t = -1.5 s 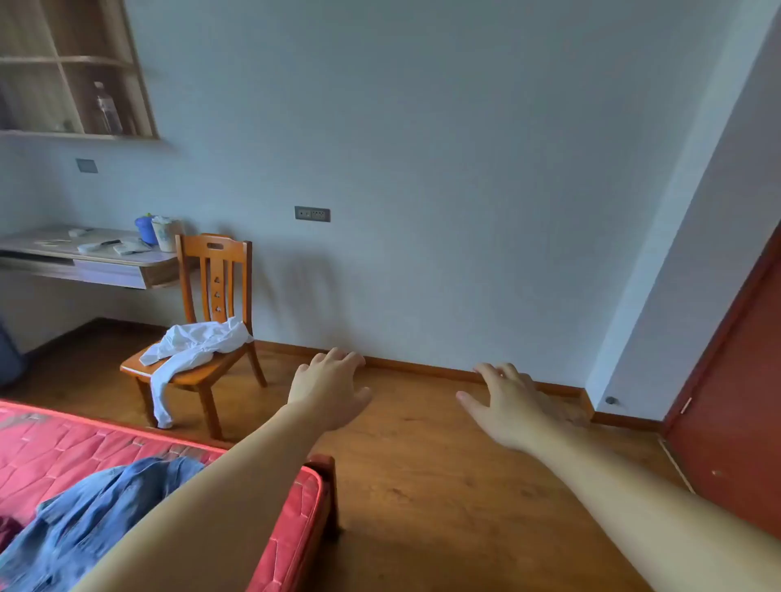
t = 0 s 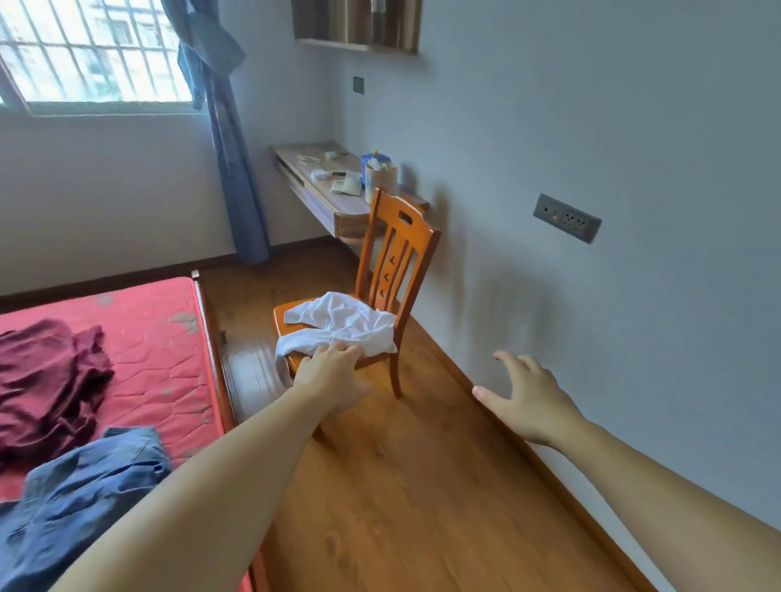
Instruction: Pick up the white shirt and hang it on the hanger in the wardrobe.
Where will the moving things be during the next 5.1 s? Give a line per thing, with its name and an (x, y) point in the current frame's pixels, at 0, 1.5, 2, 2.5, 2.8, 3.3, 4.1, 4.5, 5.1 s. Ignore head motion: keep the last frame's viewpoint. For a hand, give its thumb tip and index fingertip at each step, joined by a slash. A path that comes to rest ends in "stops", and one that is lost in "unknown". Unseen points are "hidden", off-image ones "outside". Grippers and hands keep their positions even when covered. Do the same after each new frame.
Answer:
white shirt: (342, 322) (342, 322) (343, 323) (322, 261) (309, 201) (297, 162) (334, 159) (365, 205) (344, 239)
left hand: (375, 378)/(368, 348) (318, 281)/(311, 278) (331, 315)/(324, 314) (301, 247)/(304, 249) (282, 171)/(286, 177) (296, 106)/(290, 104) (305, 104)/(326, 97) (320, 201)/(319, 212) (261, 219)/(261, 216)
right hand: (473, 383)/(494, 349) (341, 270)/(348, 265) (348, 316)/(351, 315) (336, 240)/(342, 242) (324, 185)/(336, 189) (294, 128)/(295, 126) (345, 144)/(340, 145) (365, 174)/(366, 179) (322, 170)/(313, 173)

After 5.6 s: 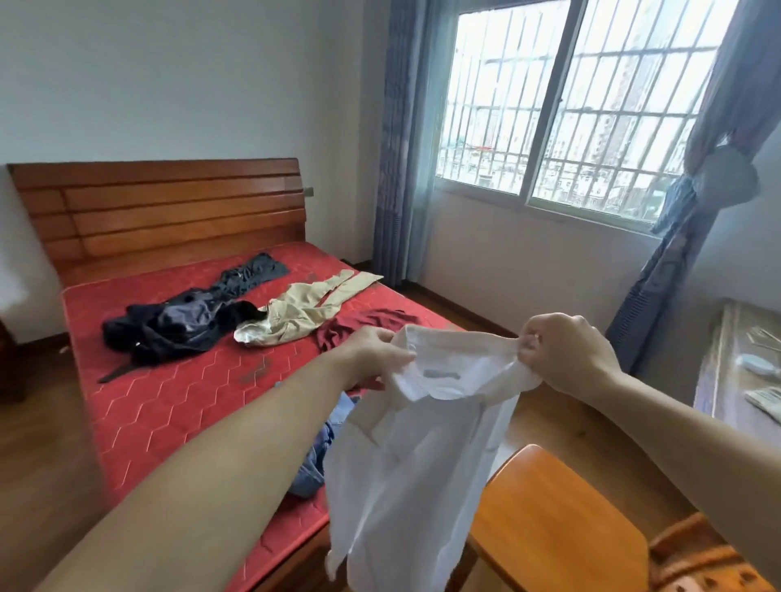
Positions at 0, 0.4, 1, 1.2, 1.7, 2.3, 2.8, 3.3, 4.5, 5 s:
white shirt: (415, 458) (400, 435) (461, 466) (476, 455) (366, 507) outside hidden hidden hidden hidden
left hand: (412, 359)/(413, 357) (435, 312)/(450, 313) (351, 363)/(367, 375) (392, 323)/(413, 318) (249, 370)/(261, 387) unknown
right hand: (529, 341)/(518, 346) (494, 375)/(491, 359) (512, 318)/(495, 333) (528, 331)/(533, 348) (393, 350)/(411, 367) outside unknown

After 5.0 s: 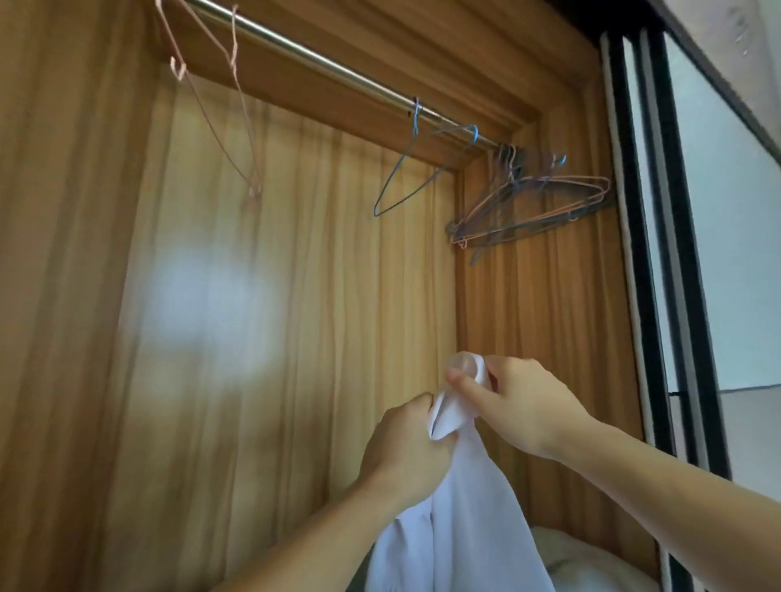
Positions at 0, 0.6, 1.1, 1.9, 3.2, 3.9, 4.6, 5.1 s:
white shirt: (461, 513) (383, 340) (374, 319) (365, 314) (361, 567) outside hidden hidden
blue wire hanger: (421, 165) (421, 165) (413, 171) (408, 141) (438, 453) outside hidden hidden
left hand: (451, 429)/(446, 433) (373, 294)/(372, 299) (364, 272)/(358, 277) (354, 280)/(346, 285) (390, 409)/(383, 417) outside outside unknown
right hand: (450, 367)/(485, 406) (421, 206)/(431, 195) (457, 171)/(452, 160) (444, 158)/(444, 162) (404, 407)/(418, 403) outside unknown

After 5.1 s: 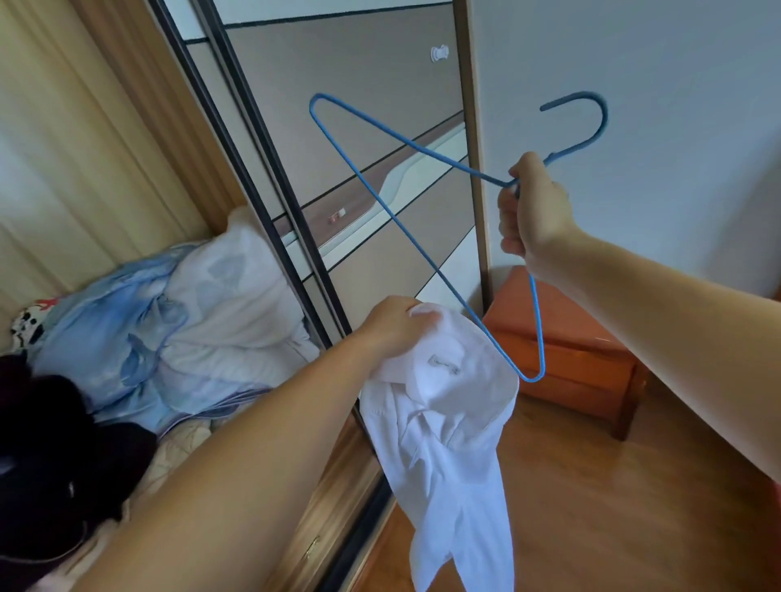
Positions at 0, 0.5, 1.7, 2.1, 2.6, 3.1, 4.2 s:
white shirt: (445, 439) (421, 423) (485, 395) (510, 394) (516, 408) (500, 388) (540, 392)
blue wire hanger: (464, 226) (447, 178) (514, 283) (521, 278) (538, 274) (542, 258) (558, 266)
left hand: (429, 313)/(423, 332) (418, 286)/(429, 291) (383, 271)/(409, 260) (376, 287)/(384, 292) (406, 280)/(428, 273) (443, 178)/(475, 219) (435, 254)/(452, 226)
right hand: (510, 172)/(523, 194) (511, 179)/(529, 211) (558, 255)/(555, 281) (566, 248)/(542, 247) (581, 256)/(559, 262) (587, 241)/(565, 243) (616, 234)/(589, 235)

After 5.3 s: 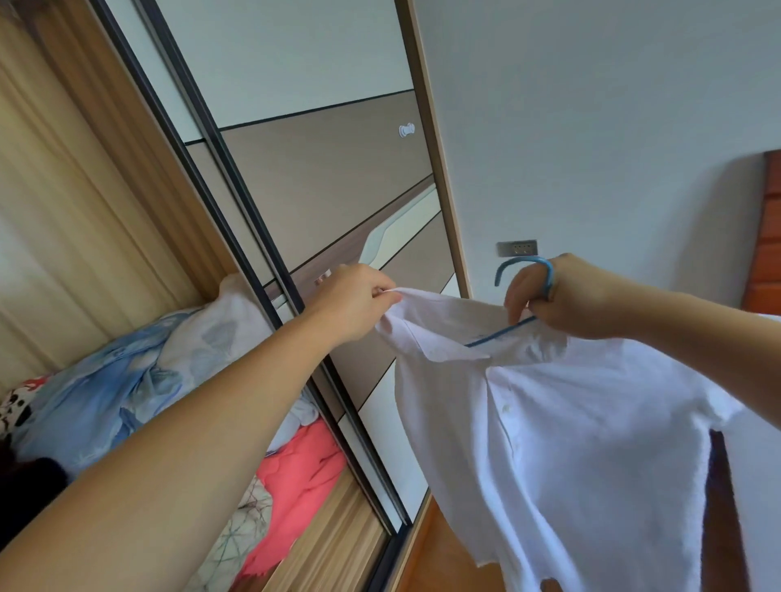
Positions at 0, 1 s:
white shirt: (567, 446) (511, 441)
blue wire hanger: (519, 330) (465, 287)
left hand: (392, 292)/(369, 310) (440, 293)/(437, 306)
right hand: (539, 305)/(512, 325) (483, 297)/(493, 293)

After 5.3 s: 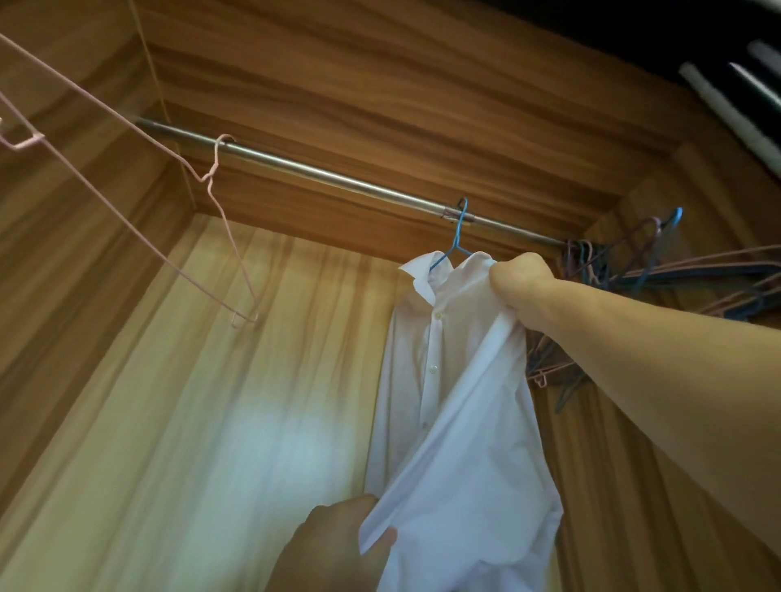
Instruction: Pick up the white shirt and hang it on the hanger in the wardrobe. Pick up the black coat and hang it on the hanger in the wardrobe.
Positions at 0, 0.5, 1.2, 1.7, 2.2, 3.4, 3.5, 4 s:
white shirt: hidden (457, 441) (433, 552) hidden hidden hidden hidden hidden
blue wire hanger: hidden (444, 263) (409, 266) hidden hidden hidden hidden hidden

